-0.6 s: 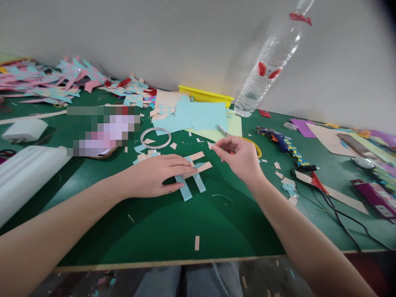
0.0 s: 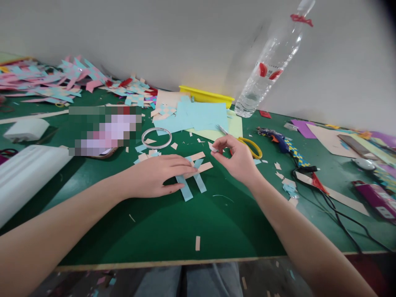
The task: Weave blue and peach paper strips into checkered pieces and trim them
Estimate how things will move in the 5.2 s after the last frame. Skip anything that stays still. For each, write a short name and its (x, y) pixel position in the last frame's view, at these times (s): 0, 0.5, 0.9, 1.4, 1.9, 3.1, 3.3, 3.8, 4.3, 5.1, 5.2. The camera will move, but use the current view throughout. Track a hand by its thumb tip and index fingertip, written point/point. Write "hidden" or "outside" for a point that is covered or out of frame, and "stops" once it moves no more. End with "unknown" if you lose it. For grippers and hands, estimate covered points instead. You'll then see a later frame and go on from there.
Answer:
left hand: (181, 184)/(198, 174) (182, 183)/(198, 173) (183, 180)/(194, 167) (183, 180)/(194, 169) (182, 179)/(194, 171) (182, 179)/(194, 168) (182, 179)/(194, 167) (183, 179)/(196, 164) (185, 178)/(199, 159) (189, 192)/(198, 185) (189, 192)/(198, 185)
right hand: (216, 152)/(214, 149) (212, 153)/(212, 152) (202, 171)/(201, 175) (199, 173)/(199, 176) (198, 174)/(200, 177) (198, 174)/(198, 177) (197, 174)/(198, 176) (199, 176)/(194, 178) (199, 174)/(193, 177) (199, 175)/(196, 176) (199, 174)/(197, 176)

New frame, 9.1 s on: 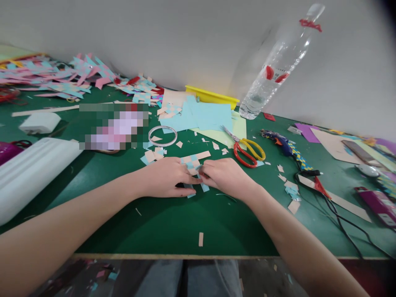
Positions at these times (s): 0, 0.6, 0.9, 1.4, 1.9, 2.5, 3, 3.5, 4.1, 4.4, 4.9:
right hand: (202, 175)/(206, 177) (203, 175)/(205, 177) (203, 175)/(207, 176) (207, 168)/(210, 170) (234, 147)/(226, 147) (230, 150)/(223, 153) (217, 158)/(205, 161) (209, 165)/(202, 173) (219, 157)/(206, 159) (221, 155)/(209, 158) (208, 157)/(207, 148)

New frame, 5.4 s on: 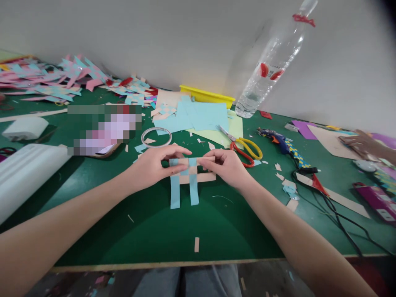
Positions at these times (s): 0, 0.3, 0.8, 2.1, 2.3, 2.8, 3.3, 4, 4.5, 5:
blue and peach woven paper piece: (186, 172) (188, 170) (188, 169) (188, 170) (188, 171) (187, 171) (187, 177) (187, 180) (181, 184) (183, 183)
left hand: (188, 166)/(190, 156) (186, 164)/(190, 156) (186, 161)/(186, 151) (184, 160)/(188, 153) (184, 161)/(190, 155) (184, 161)/(189, 155) (186, 168)/(191, 164) (188, 170)/(189, 169) (189, 173)/(192, 170) (188, 170)/(191, 166)
right hand: (200, 161)/(200, 165) (202, 159)/(202, 162) (204, 157)/(206, 163) (205, 157)/(207, 163) (205, 159)/(207, 164) (204, 159)/(210, 165) (200, 167)/(201, 170) (197, 172)/(202, 174) stops

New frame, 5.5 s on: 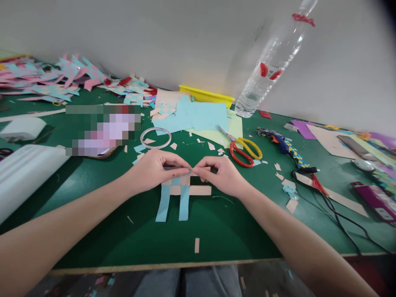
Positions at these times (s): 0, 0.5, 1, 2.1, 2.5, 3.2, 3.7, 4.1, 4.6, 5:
blue and peach woven paper piece: (178, 184) (176, 184) (176, 184) (190, 170) (189, 168) (190, 163) (185, 171) (184, 177) (183, 181) (183, 183)
left hand: (190, 172)/(191, 172) (190, 171)/(192, 170) (190, 172)/(192, 170) (188, 166)/(188, 155) (187, 163)/(186, 152) (186, 162)/(185, 163) (187, 166)/(187, 166) (190, 169)/(191, 162) (190, 169)/(191, 168) (191, 172)/(190, 172)
right hand: (193, 172)/(195, 176) (193, 175)/(195, 178) (194, 175)/(196, 179) (206, 155)/(208, 161) (200, 164)/(201, 165) (200, 166)/(204, 168) (195, 175)/(202, 175) (196, 169)/(196, 170) (193, 175)/(195, 176) (192, 176)/(194, 177)

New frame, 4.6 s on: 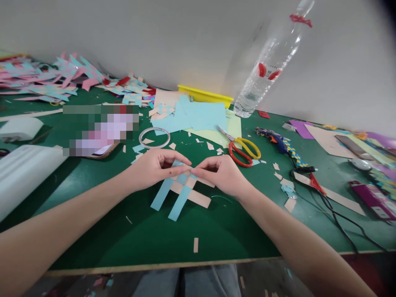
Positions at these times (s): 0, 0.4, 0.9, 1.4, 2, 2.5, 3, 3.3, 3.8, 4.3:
blue and peach woven paper piece: (182, 181) (182, 183) (186, 175) (187, 172) (186, 173) (186, 175) (185, 177) (185, 178) (184, 180) (184, 182)
left hand: (189, 169)/(189, 168) (190, 171)/(188, 171) (189, 170)/(189, 155) (189, 178)/(192, 160) (189, 178)/(191, 171) (189, 177)/(190, 171) (190, 180)/(188, 172) (190, 180)/(190, 171) (188, 179)/(179, 180) (187, 178)/(170, 181)
right hand: (192, 174)/(193, 176) (190, 176)/(193, 177) (195, 167)/(193, 163) (197, 164)/(195, 160) (196, 166)/(194, 162) (194, 168)/(192, 164) (191, 170)/(192, 167) (190, 172)/(195, 170) (192, 172)/(195, 170) (190, 176)/(195, 173)

